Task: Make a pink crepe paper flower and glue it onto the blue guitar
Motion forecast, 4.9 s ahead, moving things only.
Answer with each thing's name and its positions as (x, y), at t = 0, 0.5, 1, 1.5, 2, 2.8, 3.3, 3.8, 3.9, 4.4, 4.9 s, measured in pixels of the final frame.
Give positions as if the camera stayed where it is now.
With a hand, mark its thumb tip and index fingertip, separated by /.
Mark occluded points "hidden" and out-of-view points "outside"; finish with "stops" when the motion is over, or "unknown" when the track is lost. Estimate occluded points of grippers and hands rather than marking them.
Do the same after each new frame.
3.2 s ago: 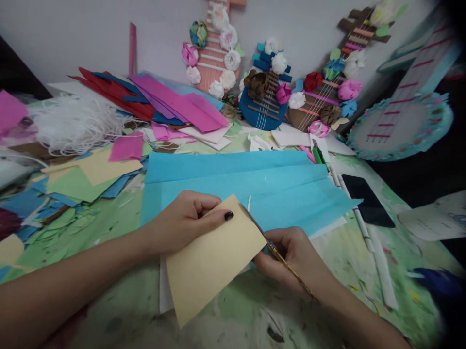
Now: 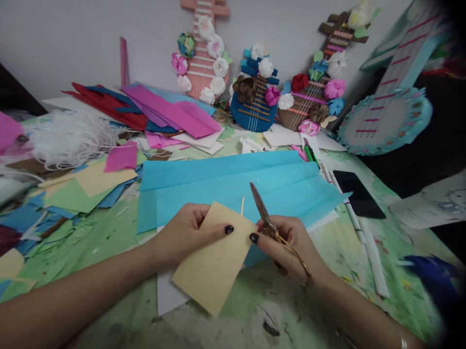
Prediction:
pale yellow paper card: (216, 258) (203, 254) (201, 256) (201, 257) (201, 256) (182, 193) (186, 197) (182, 188) (183, 187) (180, 182) (187, 182)
gold-handled scissors: (272, 230) (266, 241) (267, 243) (266, 244) (273, 231) (245, 222) (227, 246) (210, 275) (236, 246) (192, 282) (178, 283)
left hand: (233, 226)/(230, 231) (226, 223)/(220, 230) (225, 226)/(223, 231) (225, 228)/(221, 233) (226, 226)/(221, 231) (188, 176)/(196, 170) (190, 174)/(201, 170) (181, 166)/(195, 164) (182, 167)/(196, 165) (177, 165)/(191, 164) (177, 163)/(191, 163)
right hand: (250, 236)/(258, 240) (257, 262)/(261, 267) (260, 260)/(258, 265) (253, 255)/(272, 266) (256, 235)/(262, 242) (239, 231)/(241, 225) (221, 266)/(217, 245) (224, 273)/(218, 264) (227, 260)/(230, 244) (174, 322)/(180, 264) (163, 314)/(173, 265)

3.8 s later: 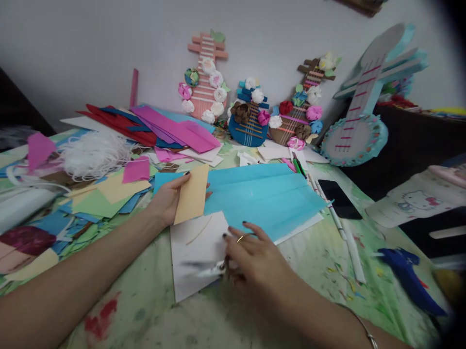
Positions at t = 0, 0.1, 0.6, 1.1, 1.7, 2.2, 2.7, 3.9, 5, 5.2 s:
pale yellow paper card: (191, 195) (192, 194) (190, 190) (195, 190) (198, 193) (220, 199) (245, 238) (252, 237) (251, 235) (249, 233)
gold-handled scissors: (218, 268) (239, 244) (203, 274) (190, 277) (239, 297) (331, 261) (340, 258) stops
left hand: (192, 177)/(202, 175) (192, 177)/(203, 176) (188, 176)/(199, 175) (188, 174)/(199, 174) (191, 177)/(198, 176) (208, 190)/(219, 188) (243, 260)/(261, 252) (219, 211)/(225, 211) (219, 216)/(228, 220) (217, 213)/(228, 218)
right hand: (231, 263)/(226, 256) (232, 254)/(234, 241) (193, 301)/(195, 257) (184, 296)/(188, 258) (223, 323)/(222, 299) (353, 269)/(333, 262) (253, 223)/(253, 210) (257, 228)/(258, 221) (258, 227)/(258, 219) (261, 215)/(257, 212)

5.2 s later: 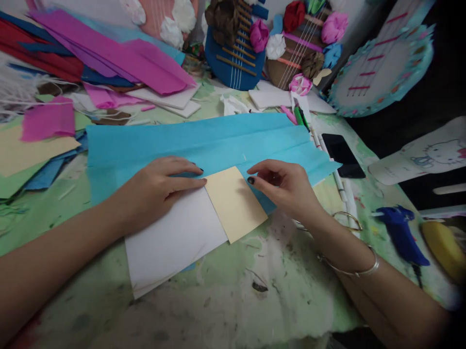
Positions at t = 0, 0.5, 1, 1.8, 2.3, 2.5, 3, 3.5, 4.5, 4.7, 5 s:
left hand: (189, 181)/(207, 186) (189, 180)/(205, 181) (188, 180)/(204, 179) (186, 184)/(207, 182) (187, 185)/(207, 184) (187, 185)/(207, 182) (188, 184)/(207, 183) (188, 184)/(206, 182) (230, 250)/(241, 213) (232, 244)/(241, 213) (234, 237)/(242, 211)
right hand: (251, 181)/(246, 177) (246, 188)/(233, 175) (244, 193)/(233, 173) (245, 191)/(230, 175) (246, 190)/(226, 172) (247, 190)/(226, 172) (246, 191)/(224, 172) (247, 192)/(227, 175) (263, 188)/(230, 179) stops

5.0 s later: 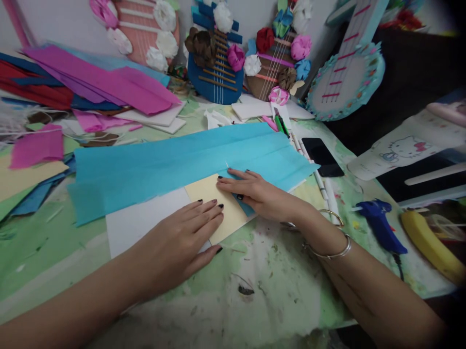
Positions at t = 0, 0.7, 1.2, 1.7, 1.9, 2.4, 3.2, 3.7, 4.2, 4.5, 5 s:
pale yellow paper card: (218, 207) (218, 207) (218, 205) (218, 208) (217, 207) (216, 206) (173, 178) (177, 211) (178, 224) (171, 241) (168, 246)
gold-handled scissors: (325, 219) (325, 219) (325, 219) (325, 219) (325, 219) (325, 219) (325, 219) (317, 229) (327, 225) (292, 209) (248, 227)
left hand: (218, 243)/(226, 217) (221, 240)/(229, 219) (216, 232)/(227, 219) (219, 243)/(227, 219) (217, 242)/(226, 219) (217, 236)/(225, 221) (164, 174)/(172, 170) (185, 190)/(189, 187) (190, 202)/(195, 190) (192, 201)/(194, 208) (194, 206)/(191, 213)
right hand: (246, 194)/(215, 187) (242, 229)/(217, 179) (245, 227)/(217, 179) unknown

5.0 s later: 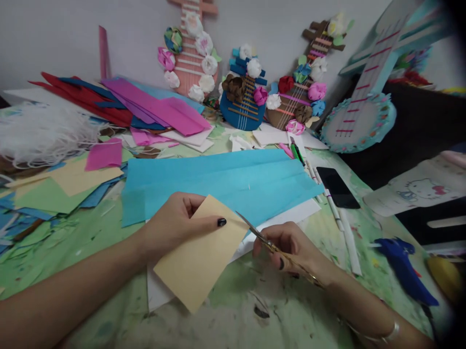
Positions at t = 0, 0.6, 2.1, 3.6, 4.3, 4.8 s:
pale yellow paper card: (202, 252) (206, 256) (204, 258) (210, 275) (210, 279) (211, 282)
gold-handled scissors: (271, 246) (272, 247) (267, 246) (262, 250) (260, 251) (259, 252)
left hand: (227, 220)/(221, 226) (229, 223)/(224, 228) (227, 224)/(221, 232) (235, 239)/(229, 246) (237, 244)/(235, 249) (238, 250)/(233, 253)
right hand: (275, 266)/(264, 263) (273, 266)/(263, 265) (254, 270)/(266, 270) (251, 273)/(253, 275) (247, 277)/(257, 278) (248, 273)/(249, 275)

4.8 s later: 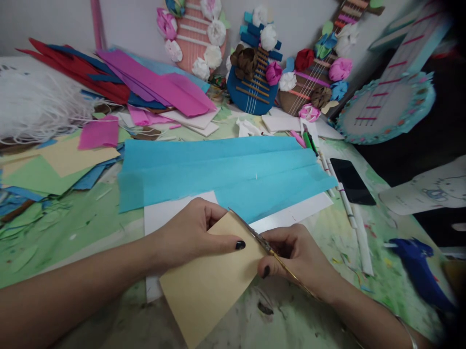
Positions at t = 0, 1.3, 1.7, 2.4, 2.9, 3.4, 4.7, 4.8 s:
pale yellow paper card: (213, 277) (209, 253) (207, 254) (206, 257) (209, 260) (209, 260) (208, 270) (207, 271)
gold-handled scissors: (267, 248) (280, 248) (279, 248) (276, 248) (273, 248) (272, 248) (268, 251) (268, 251)
left hand: (244, 245)/(238, 248) (235, 215)/(227, 226) (234, 217)/(224, 227) (233, 216)/(224, 229) (237, 220)/(226, 233) (238, 220)/(226, 234) (240, 228)/(231, 240) (239, 230)/(230, 242)
right hand: (256, 274)/(254, 272) (264, 272)/(269, 272) (268, 270)/(280, 275) (270, 265)/(286, 275) (265, 266)/(286, 273) (262, 264)/(289, 271) (259, 259)/(278, 271) (259, 260)/(277, 272)

